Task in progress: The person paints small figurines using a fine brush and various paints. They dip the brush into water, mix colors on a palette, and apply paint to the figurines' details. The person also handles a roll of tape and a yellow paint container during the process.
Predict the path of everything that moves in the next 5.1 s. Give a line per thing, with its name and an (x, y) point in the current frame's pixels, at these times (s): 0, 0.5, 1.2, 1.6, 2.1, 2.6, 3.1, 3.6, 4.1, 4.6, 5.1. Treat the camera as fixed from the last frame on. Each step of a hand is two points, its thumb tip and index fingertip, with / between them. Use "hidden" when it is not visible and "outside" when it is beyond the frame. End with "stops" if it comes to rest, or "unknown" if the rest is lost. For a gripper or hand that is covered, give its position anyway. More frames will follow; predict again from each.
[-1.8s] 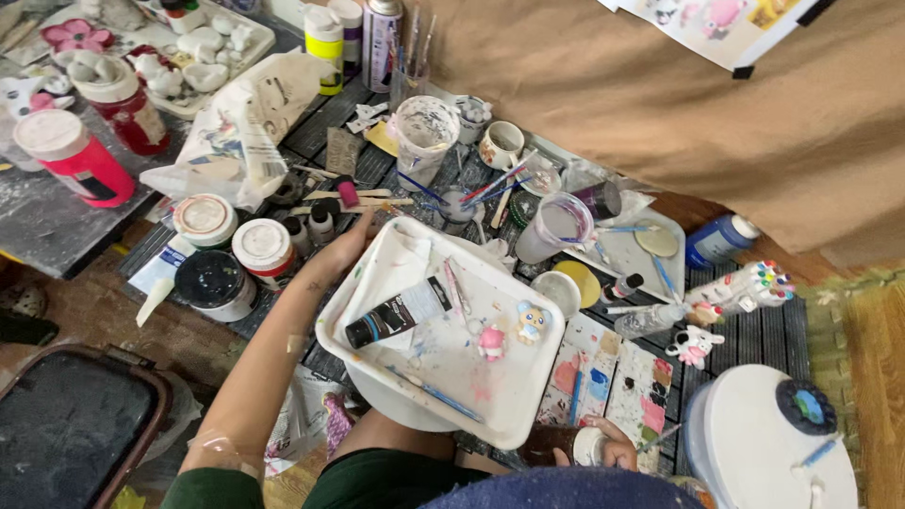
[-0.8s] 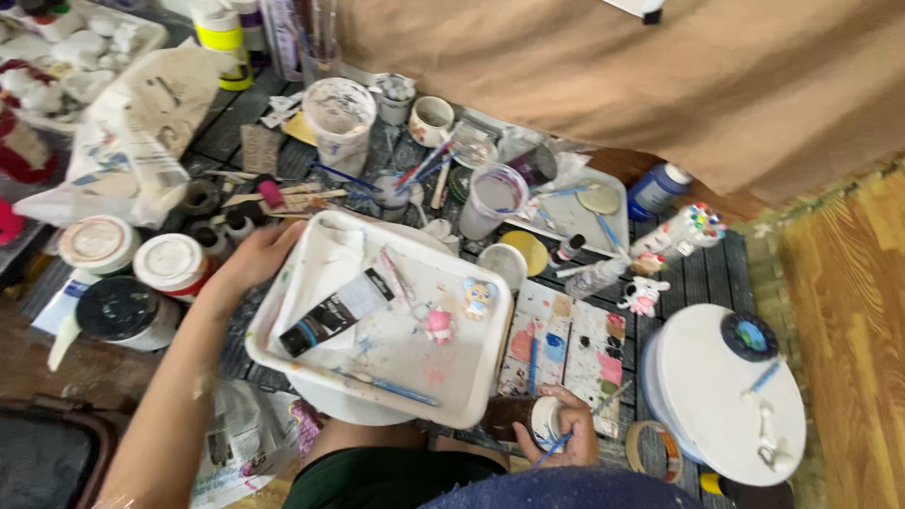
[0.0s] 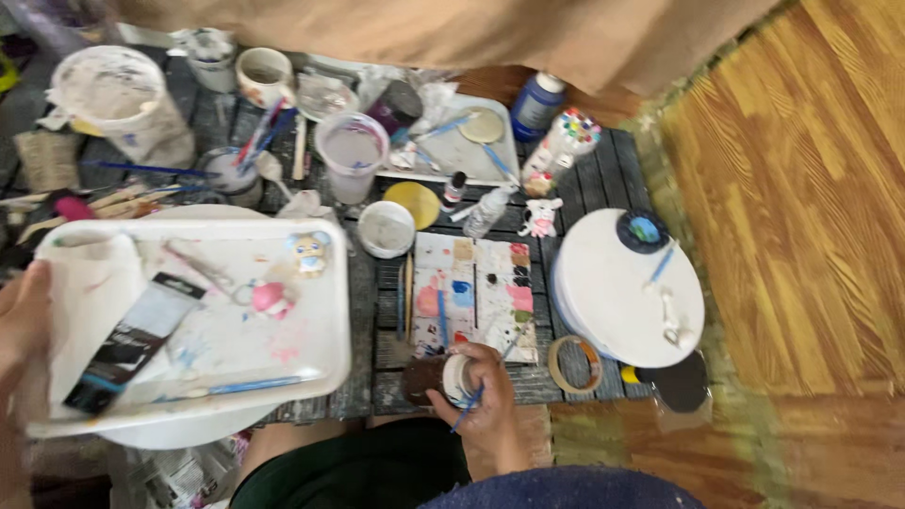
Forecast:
white paint-stained plastic tray: (187, 321) (224, 317) (239, 309) stops
brown paint jar with white lid: (438, 380) (456, 378) (236, 330) (32, 387) (21, 398) (19, 401) outside (22, 296) (57, 442) (73, 434) (86, 452)
thin blue fine paintbrush: (481, 389) (505, 383) (292, 298) (48, 326) outside outside outside (22, 231) (21, 397) (41, 390) (58, 424)
left hand: (51, 273)/(77, 282) (94, 256)/(134, 256) (264, 391)/(218, 301) (89, 414)/outside (72, 410)/outside (63, 413)/outside (30, 373)/outside (67, 335)/(9, 279) (84, 422)/outside (90, 417)/(12, 420) (79, 433)/(20, 443)
right hand: (433, 388)/(475, 382) (451, 387)/(497, 380) (180, 347)/(260, 298) outside outside outside outside outside (61, 475)/outside (41, 483)/(11, 405) (59, 504)/(35, 439)

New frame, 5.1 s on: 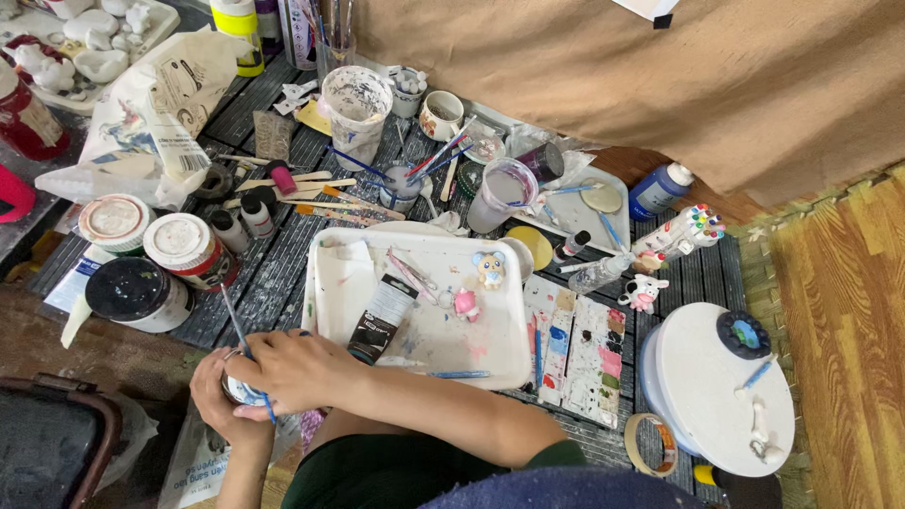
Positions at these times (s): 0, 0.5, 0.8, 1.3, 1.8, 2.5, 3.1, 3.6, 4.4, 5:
white paint-stained plastic tray: (417, 308) (417, 308) (417, 308) (411, 316) (405, 324) (399, 324) stops
brown paint jar with white lid: (246, 383) (251, 388) (252, 386) (255, 377) (203, 359) (212, 330) (227, 321) stops
thin blue fine paintbrush: (249, 353) (259, 356) (267, 362) (461, 362) (515, 374) (513, 353) (491, 337) (466, 356) stops
roll of masking tape: (651, 444) (651, 444) (651, 444) (651, 444) (651, 444) (651, 444) (651, 444) (651, 444) outside (561, 459)
left hand: (253, 366)/(222, 358) (255, 370)/(230, 364) (259, 372)/(235, 366) (273, 364)/(220, 359) (248, 350)/(180, 349) (256, 355)/(168, 354) (266, 365)/(223, 358) unknown
right hand: (240, 418)/(242, 359) (241, 420)/(261, 363) (244, 421)/(270, 370) (447, 347)/(457, 334) (513, 349)/(520, 340) (511, 340)/(515, 324) (498, 350)/(490, 320) (572, 409)/(580, 406) outside (584, 489)/(600, 463)

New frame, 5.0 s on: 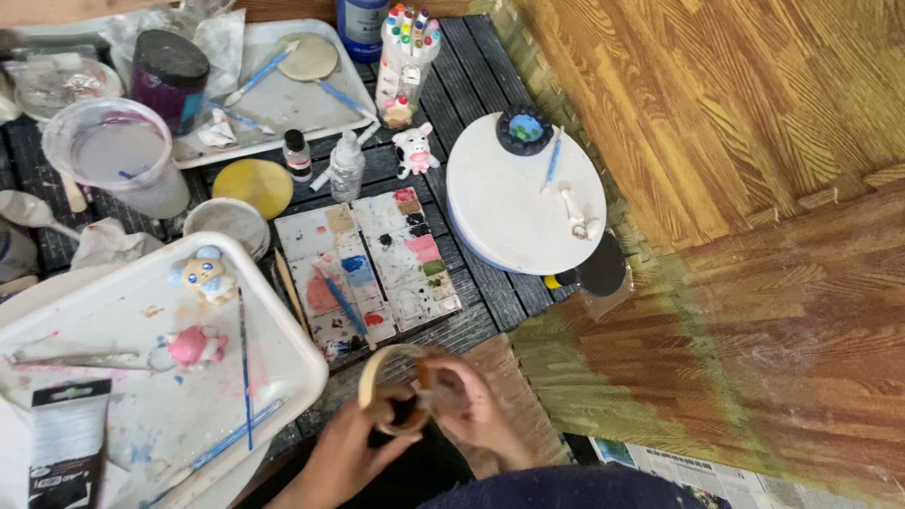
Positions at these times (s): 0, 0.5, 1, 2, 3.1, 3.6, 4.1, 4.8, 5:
roll of masking tape: (397, 390) (261, 405) (132, 385) outside (7, 361) outside outside outside outside
left hand: (416, 445)/(397, 406) (277, 454)/(241, 445) (171, 434)/(124, 425) (51, 399)/outside (68, 405)/(11, 397) (74, 399)/(65, 372) (70, 380)/(27, 369) (82, 389)/(64, 382) (95, 375)/(72, 382)
right hand: (431, 400)/(430, 367) (321, 367)/(314, 362) (202, 354)/(189, 349) (100, 389)/(87, 383) (110, 357)/(111, 346) (102, 367)/(112, 360) (95, 355)/(73, 325) (110, 367)/(108, 363) (107, 371)/(110, 365)

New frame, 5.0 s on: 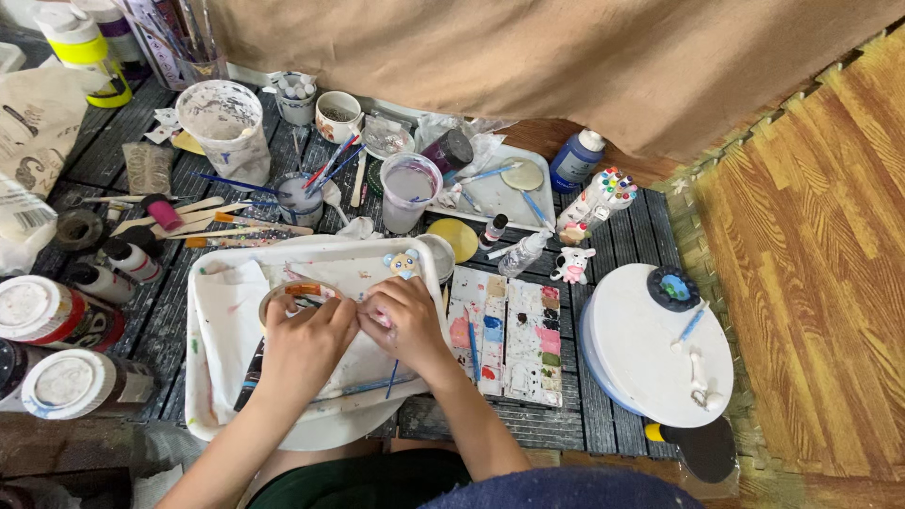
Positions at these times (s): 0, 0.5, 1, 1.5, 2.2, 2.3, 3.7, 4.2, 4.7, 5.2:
roll of masking tape: (301, 305) (259, 255) (282, 212) (277, 205) (252, 211) (253, 210) (348, 277) (542, 348) (602, 443) (466, 365)
left hand: (352, 316)/(341, 313) (313, 257)/(307, 252) (329, 230)/(336, 205) (322, 215)/(325, 206) (298, 207)/(301, 204) (298, 206)/(301, 203) (367, 280)/(337, 224) (442, 364)/(445, 314) (393, 324)/(396, 307) (381, 302)/(381, 287)
right hand: (360, 316)/(369, 313) (354, 326)/(357, 319) (311, 351)/(329, 320) (301, 328)/(309, 296) (293, 341)/(304, 337) (297, 340)/(293, 331) (429, 301)/(457, 257) (566, 360)/(574, 343) (624, 445)/(622, 448) (483, 361)/(478, 328)

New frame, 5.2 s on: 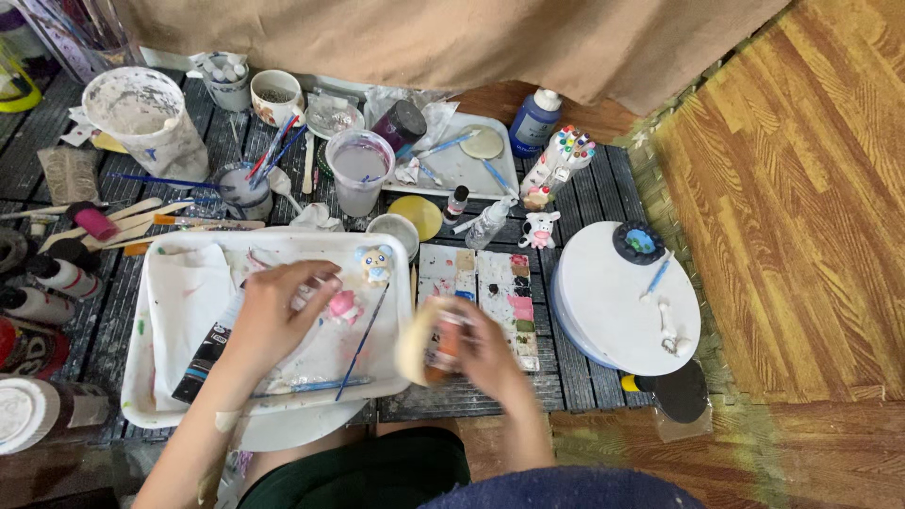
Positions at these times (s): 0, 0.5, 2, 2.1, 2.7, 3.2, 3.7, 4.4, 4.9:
roll of masking tape: (433, 342) (282, 260) (259, 255) (267, 258) (213, 220) hidden hidden hidden hidden
left hand: (333, 288)/(332, 272) (310, 284)/(300, 254) (303, 276)/(294, 256) (302, 272)/(294, 258) (243, 206)/(234, 209) (234, 182)/(230, 188) (236, 180)/(230, 186) (227, 183)/(223, 188) (238, 186)/(234, 194)
right hand: (450, 336)/(441, 304) (329, 265)/(327, 244) (312, 260)/(315, 251) (310, 263)/(317, 257) (276, 291)/(277, 291) (253, 338)/(268, 307) (250, 335)/(278, 312) (246, 337)/(256, 331) (247, 343)/(265, 317)

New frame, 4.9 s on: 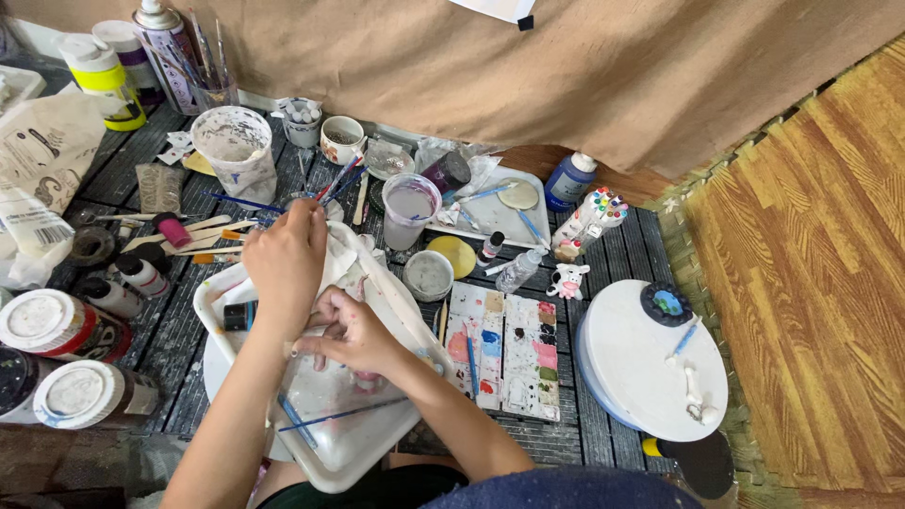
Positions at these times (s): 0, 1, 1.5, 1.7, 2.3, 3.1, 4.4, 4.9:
white paint-stained plastic tray: (324, 353) (324, 353) (324, 353) (324, 353) (324, 353) (324, 353) (305, 331) (337, 340)
roll of masking tape: hidden (361, 252) (377, 264) (374, 261) (380, 286) (519, 330) (570, 428) (570, 428)
left hand: (318, 209)/(313, 215) (336, 213)/(348, 233) (364, 228)/(372, 236) (364, 222)/(368, 237) (372, 252)/(382, 261) (330, 327)/(330, 299) (342, 390)/(339, 376) (264, 385)/(255, 373)
right hand: (301, 346)/(319, 325) (262, 393)/(236, 337) (258, 385)/(270, 354) (265, 381)/(253, 346) (283, 355)/(284, 353) (538, 336)/(537, 325) (541, 423)/(551, 414) (411, 401)/(402, 385)

